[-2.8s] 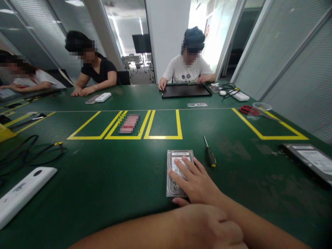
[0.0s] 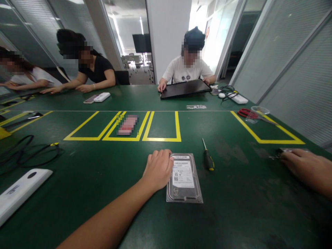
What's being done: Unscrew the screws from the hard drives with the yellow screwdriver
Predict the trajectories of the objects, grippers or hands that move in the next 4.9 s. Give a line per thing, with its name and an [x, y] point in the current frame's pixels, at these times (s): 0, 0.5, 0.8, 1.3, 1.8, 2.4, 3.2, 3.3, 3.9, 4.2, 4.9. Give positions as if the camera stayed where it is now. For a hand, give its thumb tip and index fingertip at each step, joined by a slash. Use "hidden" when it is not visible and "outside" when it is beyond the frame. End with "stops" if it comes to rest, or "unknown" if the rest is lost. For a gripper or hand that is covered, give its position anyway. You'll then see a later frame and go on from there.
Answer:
small screw: hidden hidden hidden [247, 150] [190, 159] [190, 163] [200, 157] [199, 157] [196, 160] [191, 165] [186, 170]
left hand: [172, 157]/[171, 158] [172, 157]/[172, 157] [172, 157]/[172, 157] [173, 158]/[172, 158] [174, 160]/[175, 158] [174, 161]/[175, 158] [173, 177]/[193, 170] [174, 176]/[193, 170] [169, 170]/[187, 161] [179, 164]/[182, 160] [182, 175]/[188, 172]
right hand: [287, 158]/[283, 158] [287, 163]/[272, 159] unknown

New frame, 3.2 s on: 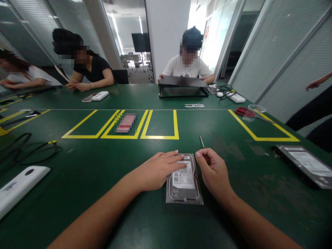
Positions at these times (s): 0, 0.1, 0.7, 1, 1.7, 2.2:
small screw: [196, 154] [195, 154] [192, 156] [187, 160] [182, 165] hidden
left hand: [170, 173]/[189, 166] [170, 172]/[189, 166] [166, 167]/[183, 157] [175, 160]/[178, 156] [179, 170]/[184, 167] [164, 158]/[167, 161]
right hand: [197, 153]/[196, 158] [196, 153]/[196, 158] [193, 156]/[193, 161] [190, 160]/[189, 165] [184, 166]/[181, 172] [197, 157]/[201, 155]

